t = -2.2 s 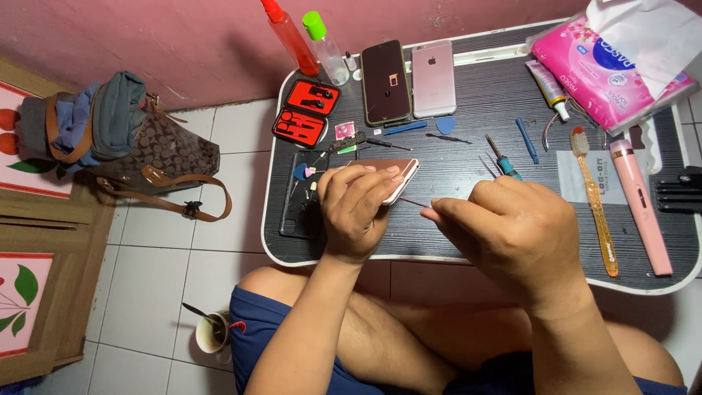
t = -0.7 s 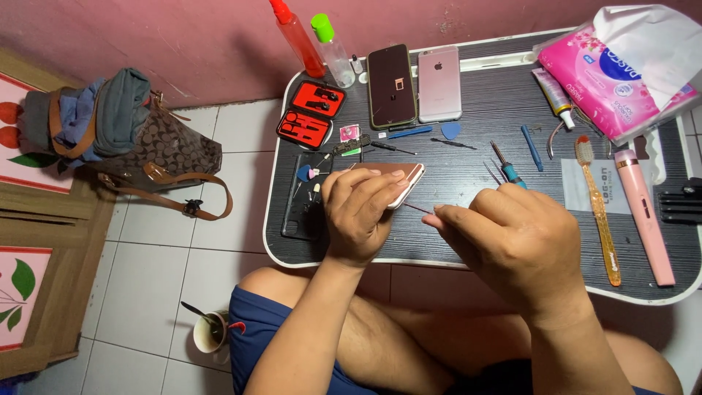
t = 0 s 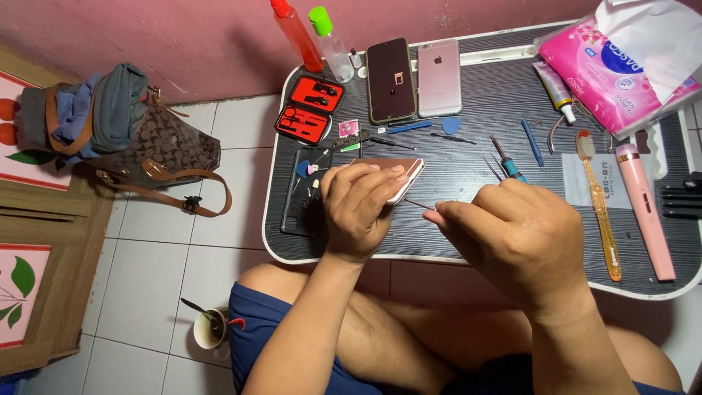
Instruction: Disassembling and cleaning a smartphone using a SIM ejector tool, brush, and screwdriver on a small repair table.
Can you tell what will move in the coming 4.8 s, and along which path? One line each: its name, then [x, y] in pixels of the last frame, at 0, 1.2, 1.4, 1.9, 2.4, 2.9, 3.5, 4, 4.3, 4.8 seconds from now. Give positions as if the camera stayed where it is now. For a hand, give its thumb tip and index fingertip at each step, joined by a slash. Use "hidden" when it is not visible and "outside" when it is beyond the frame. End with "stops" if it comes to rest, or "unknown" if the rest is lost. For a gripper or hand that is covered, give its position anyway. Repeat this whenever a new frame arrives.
rose gold smartphone: [374, 179] [374, 177] [375, 178] [375, 179] [375, 179] [375, 182] [356, 200] [346, 209] stops
thin metal pick tool: [444, 213] [442, 214] [443, 215] [443, 215] [445, 216] [509, 213] [494, 234] stops
orange translucent toothbrush: [600, 205] [600, 205] [600, 205] [600, 205] [600, 205] [600, 205] [586, 218] [394, 257] [391, 269] [406, 281]
left hand: [404, 188]/[406, 177] [405, 187]/[406, 176] [407, 189]/[407, 177] [407, 189]/[407, 176] [406, 190]/[408, 178] [400, 190]/[410, 184] [380, 209]/[377, 195] [376, 218]/[364, 201] stops
right hand: [433, 206]/[452, 207] [430, 208]/[448, 206] [434, 207]/[441, 207] [433, 207]/[443, 205] [439, 208]/[462, 216] [504, 208]/[517, 204] [603, 240]/[591, 226] [425, 290]/[406, 257] [444, 291]/[428, 260] [443, 304]/[420, 272]

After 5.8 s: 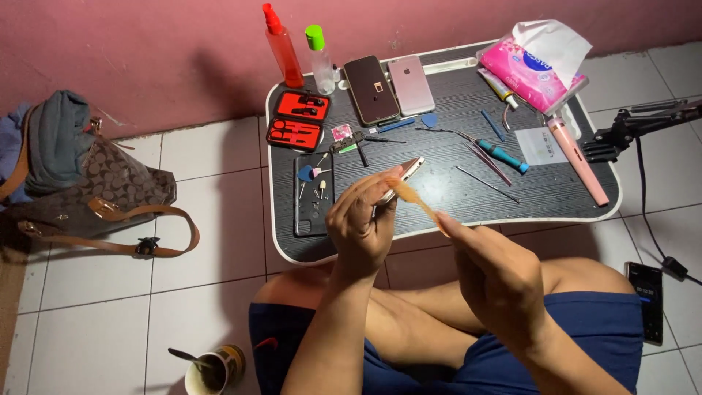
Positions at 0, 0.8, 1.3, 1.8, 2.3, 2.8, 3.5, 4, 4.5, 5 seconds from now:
thin metal pick tool: [487, 183] [487, 183] [487, 183] [487, 183] [487, 183] [487, 183] [487, 183] [485, 192] [490, 198] [504, 210]
orange translucent toothbrush: [433, 216] [423, 216] [447, 216] [443, 199] [444, 195] [451, 197] [555, 165] stops
right hand: [460, 249]/[449, 219] [448, 248]/[436, 217] [454, 246]/[442, 214] [467, 231]/[462, 200] [457, 236]/[444, 202] [457, 241]/[443, 209] [506, 198]/[513, 191] [506, 200]/[509, 199] [505, 215]/[505, 204] [525, 235]/[514, 220]

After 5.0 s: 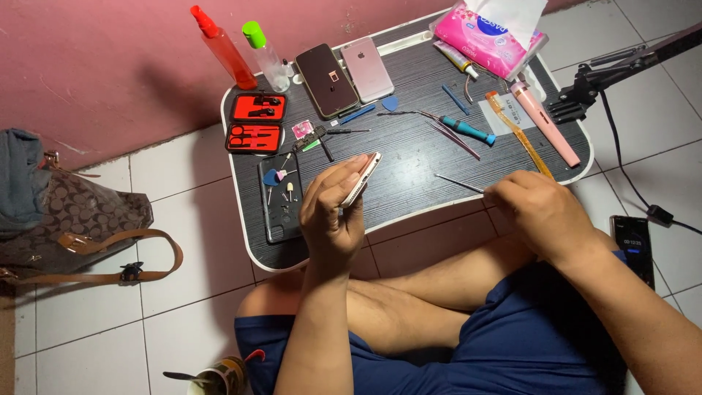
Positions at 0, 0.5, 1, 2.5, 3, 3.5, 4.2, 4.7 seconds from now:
rose gold smartphone: [344, 184] [349, 182] [349, 182] [346, 178] [344, 178] [338, 177] [341, 176] [300, 185]
thin metal pick tool: [472, 188] [456, 169] [439, 170] [438, 168] [437, 169] [442, 176] [478, 161] [481, 153]
left hand: [369, 185]/[358, 183] [370, 189]/[366, 183] [376, 189]/[370, 182] [373, 189]/[372, 178] [378, 187]/[371, 180] [377, 193]/[379, 187] [372, 190]/[369, 190] [252, 179]/[258, 175]
right hand: [502, 206]/[490, 193] [471, 177]/[466, 168] [437, 180]/[441, 174] [431, 171]/[449, 172] [429, 172]/[445, 169] [434, 183]/[448, 181] [480, 158]/[477, 164] [503, 133]/[515, 133]

